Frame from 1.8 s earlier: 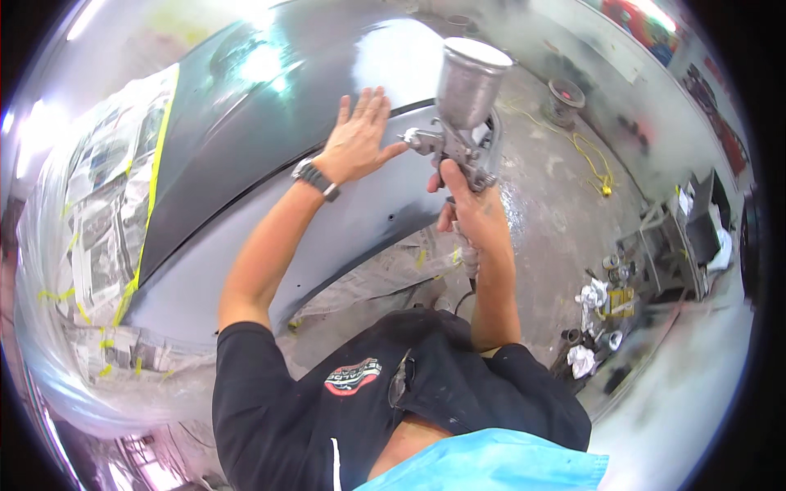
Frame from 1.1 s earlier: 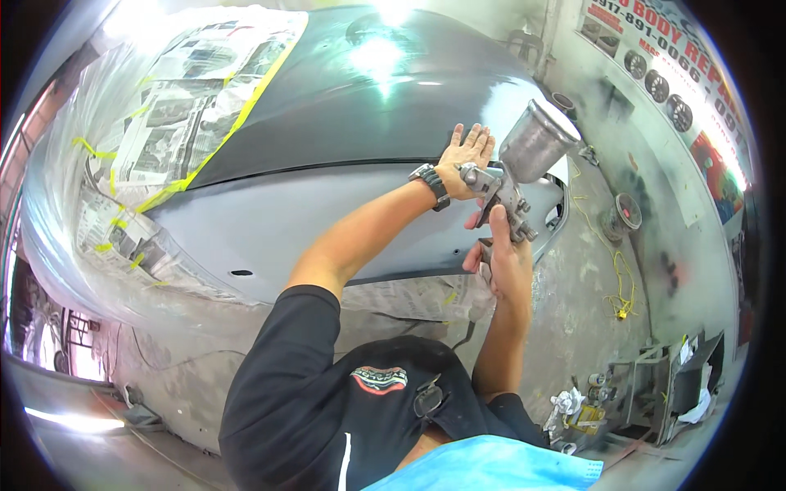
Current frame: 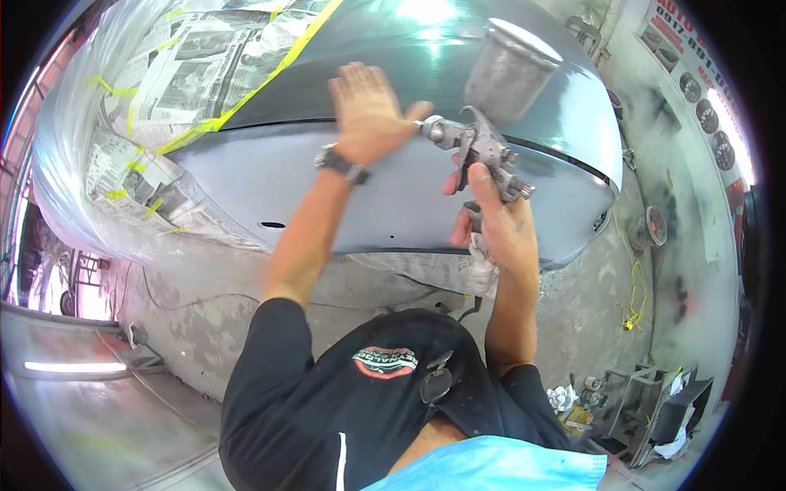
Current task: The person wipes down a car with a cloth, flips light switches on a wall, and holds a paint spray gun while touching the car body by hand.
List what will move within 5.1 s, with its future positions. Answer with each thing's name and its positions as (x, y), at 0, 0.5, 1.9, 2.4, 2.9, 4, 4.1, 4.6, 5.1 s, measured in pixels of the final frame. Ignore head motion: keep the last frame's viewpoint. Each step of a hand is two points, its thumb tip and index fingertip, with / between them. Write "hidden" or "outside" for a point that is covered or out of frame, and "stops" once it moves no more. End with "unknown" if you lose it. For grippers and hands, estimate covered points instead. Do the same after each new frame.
metal paint spray gun with cup: (485, 137) (476, 137) (532, 149) (499, 139) (358, 117) (399, 103) (424, 107) (563, 182) (583, 172)
left hand: (423, 106)/(370, 66) (313, 128)/(290, 89) (284, 128)/(240, 97) (285, 128)/(239, 97) (290, 135)/(232, 98) (289, 131)/(243, 94) (294, 128)/(250, 90) (445, 135)/(426, 74) (454, 90)/(436, 50)
right hand: (476, 162)/(458, 163) (471, 160)/(454, 161) (515, 163)/(506, 169) (480, 159)/(474, 166) (342, 142)/(350, 152) (376, 126)/(386, 140) (403, 131)/(408, 140) (548, 198)/(533, 198) (573, 189)/(553, 187)

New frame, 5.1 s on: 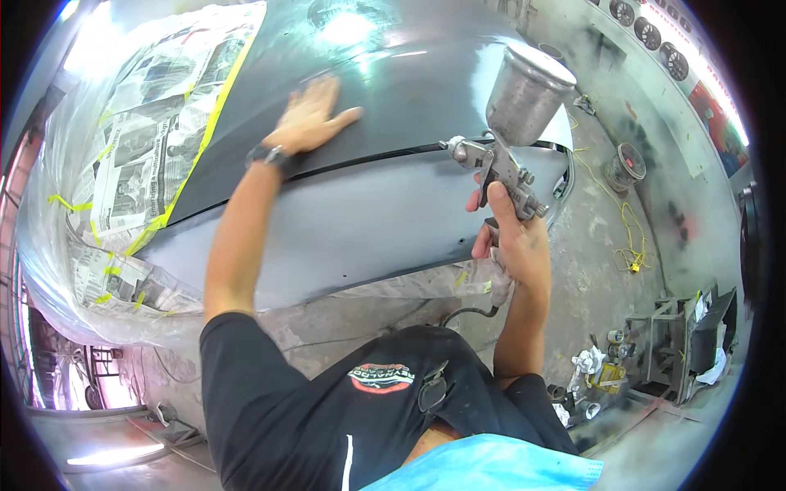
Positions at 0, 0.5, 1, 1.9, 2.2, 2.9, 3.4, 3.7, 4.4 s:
metal paint spray gun with cup: (502, 157) (380, 93) (257, 126) (431, 56) (402, 56) (499, 106) (513, 108) (432, 131) (450, 184)
left hand: (357, 116)/(333, 80) (245, 159)/(201, 146) unknown
right hand: (492, 183)/(477, 184) (369, 113)/(370, 130) (246, 145)/(264, 159) (414, 62)/(417, 84) (386, 67)/(392, 88) (491, 131)/(483, 143) (510, 133)/(495, 137) (430, 158)/(417, 163) (446, 218)/(434, 212)

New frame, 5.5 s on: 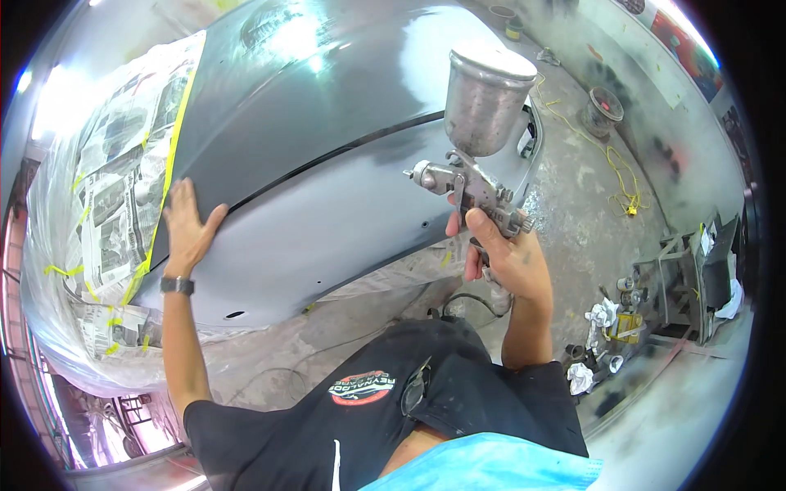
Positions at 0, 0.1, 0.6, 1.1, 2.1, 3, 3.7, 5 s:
metal paint spray gun with cup: (474, 179) (479, 182) (539, 190) (462, 103) (440, 40) (471, 88) (466, 91) (550, 127)
left hand: (227, 207)/(189, 177) (271, 178)/(232, 141) (335, 145)/(307, 94) (272, 133)/(239, 106) (221, 138)/(206, 121) (218, 161)/(187, 158) (213, 172)/(175, 178) (360, 68)/(341, 44)
right hand: (473, 209)/(457, 202) (476, 213)/(463, 212) (535, 220)/(519, 214) (457, 129)/(446, 131) (446, 53)/(439, 72) (474, 111)/(462, 119) (476, 117)/(460, 124) (550, 151)/(535, 150)

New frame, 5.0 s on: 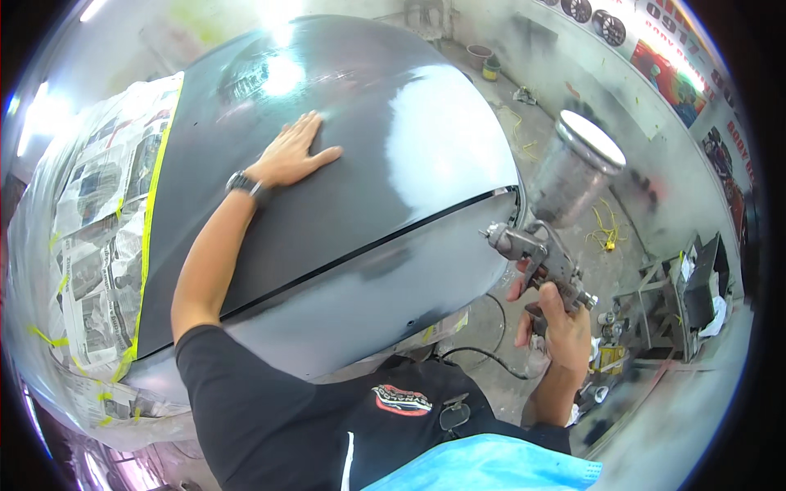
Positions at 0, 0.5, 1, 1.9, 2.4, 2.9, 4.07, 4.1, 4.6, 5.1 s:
metal paint spray gun with cup: (545, 245) (533, 228) (565, 258) (622, 271) (644, 226) (611, 152) (552, 65) (551, 62) (518, 62) (483, 50)
left hand: (339, 152)/(317, 116) (398, 110)/(363, 78) (404, 121)/(374, 88) (365, 192)/(316, 147) (427, 138)/(368, 108) (417, 100)/(364, 80) (418, 116)/(378, 94) (420, 115)/(379, 94) (394, 83)/(350, 79) (405, 72)/(376, 52)
right hand: (544, 280)/(526, 266) (536, 263)/(516, 248) (560, 292)/(544, 278) (624, 293)/(600, 284) (656, 247)/(629, 243) (623, 165)/(604, 169) (564, 73)/(553, 82) (563, 71)/(552, 79) (535, 69)/(530, 79) (496, 56)/(493, 67)

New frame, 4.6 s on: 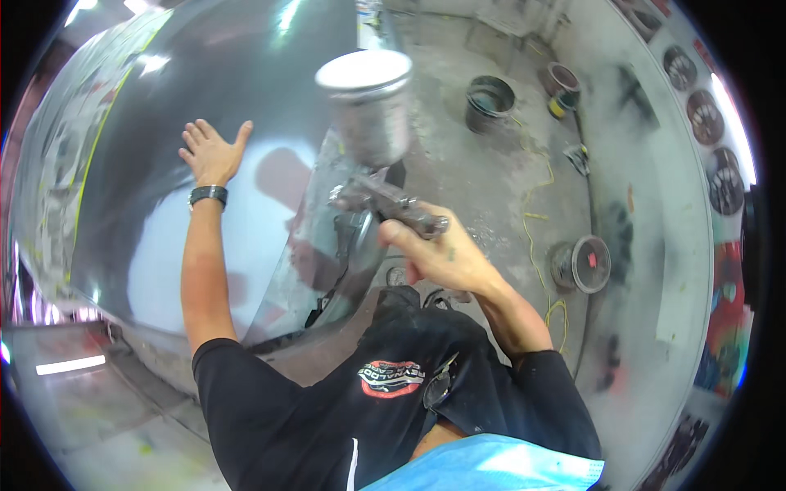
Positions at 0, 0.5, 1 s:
metal paint spray gun with cup: (376, 187) (346, 126) (379, 113)
left hand: (249, 126)/(198, 120) (301, 97)/(272, 63) (137, 196)/(113, 226)
right hand: (382, 227)/(383, 229) (343, 155)/(347, 165) (387, 139)/(386, 153)

